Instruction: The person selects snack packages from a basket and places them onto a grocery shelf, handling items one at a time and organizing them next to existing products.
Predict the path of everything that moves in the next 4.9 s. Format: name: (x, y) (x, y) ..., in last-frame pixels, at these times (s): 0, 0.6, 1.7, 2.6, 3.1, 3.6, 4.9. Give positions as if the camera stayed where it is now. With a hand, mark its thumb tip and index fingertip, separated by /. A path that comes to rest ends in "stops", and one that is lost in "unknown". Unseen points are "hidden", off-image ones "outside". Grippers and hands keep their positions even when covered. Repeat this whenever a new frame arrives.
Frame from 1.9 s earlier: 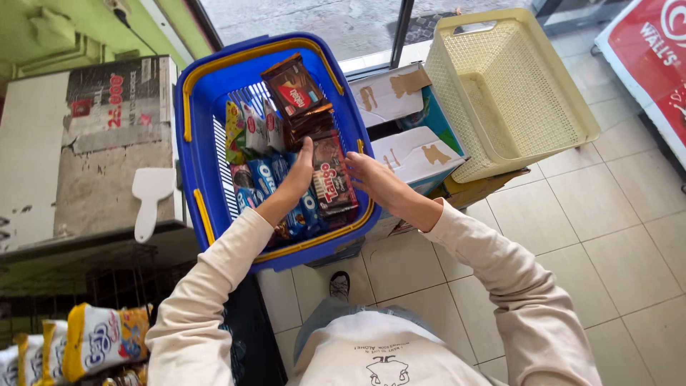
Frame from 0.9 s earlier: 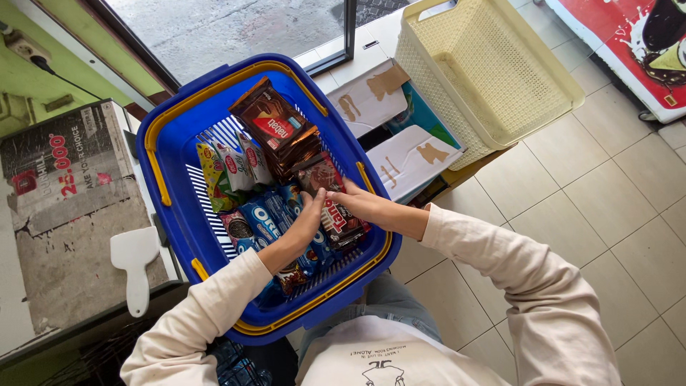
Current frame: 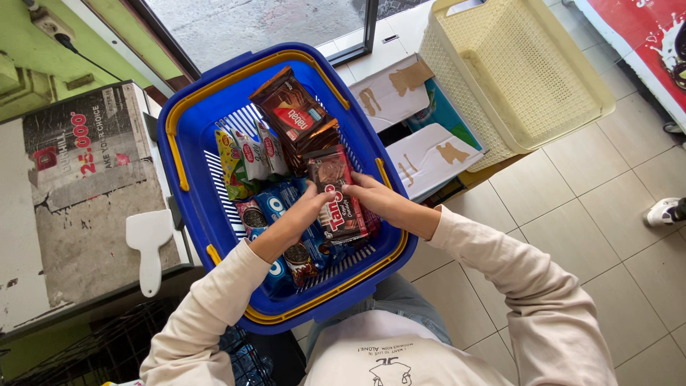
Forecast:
brown Tango wafer pack: (336, 196) (342, 193) (385, 236) (392, 365) outside outside outside
left hand: (343, 189)/(311, 178) (331, 200)/(318, 173) (376, 261)/(346, 218) outside/(345, 367) outside outside outside
right hand: (330, 188)/(343, 173) (356, 207)/(357, 163) (411, 254)/(402, 202) (430, 385)/(398, 332) outside outside outside

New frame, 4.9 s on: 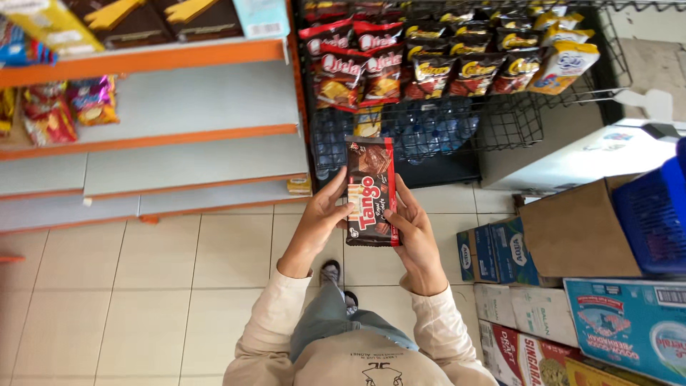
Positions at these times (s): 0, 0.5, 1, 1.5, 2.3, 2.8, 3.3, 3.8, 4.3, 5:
brown Tango wafer pack: (371, 192) (313, 214) (212, 229) (113, 242) (56, 197) (43, 168) outside outside outside outside
left hand: (355, 209)/(344, 167) (299, 231)/(285, 194) (199, 247)/(187, 207) (103, 260)/(96, 220) (43, 217)/(41, 189) (41, 190)/(34, 165) outside outside outside outside
right hand: (386, 213)/(395, 176) (331, 233)/(336, 195) (230, 248)/(241, 207) (132, 259)/(146, 216) (78, 210)/(84, 171) (58, 178)/(61, 143) (10, 154)/(18, 117) outside outside outside

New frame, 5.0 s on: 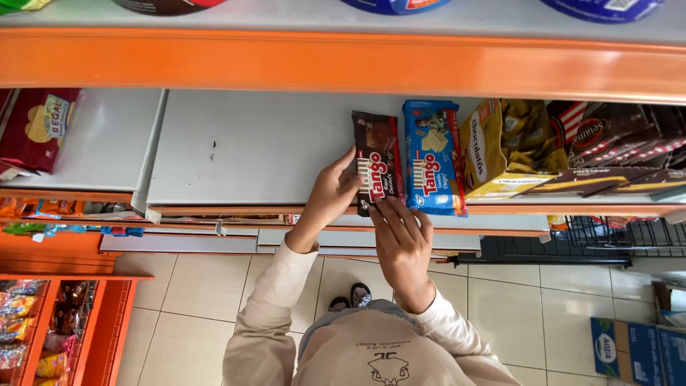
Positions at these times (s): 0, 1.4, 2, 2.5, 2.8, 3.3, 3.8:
brown Tango wafer pack: (377, 162) (384, 157) (383, 154) (385, 163) (387, 150) stops
blue Tango wafer pack: (433, 158) (433, 158) (435, 154) (425, 164) (415, 164) (421, 154) (435, 146)
left hand: (363, 180)/(355, 147) (375, 177)/(363, 148) (375, 175)/(366, 146) (384, 201)/(370, 166) (399, 192)/(387, 160) (418, 170)/(409, 142) (430, 166)/(426, 134)
right hand: (378, 217)/(368, 209) (388, 213)/(377, 207) (389, 208)/(379, 202) (416, 245)/(406, 237) (422, 236)/(411, 216) (436, 213)/(435, 198) (438, 206)/(443, 192)

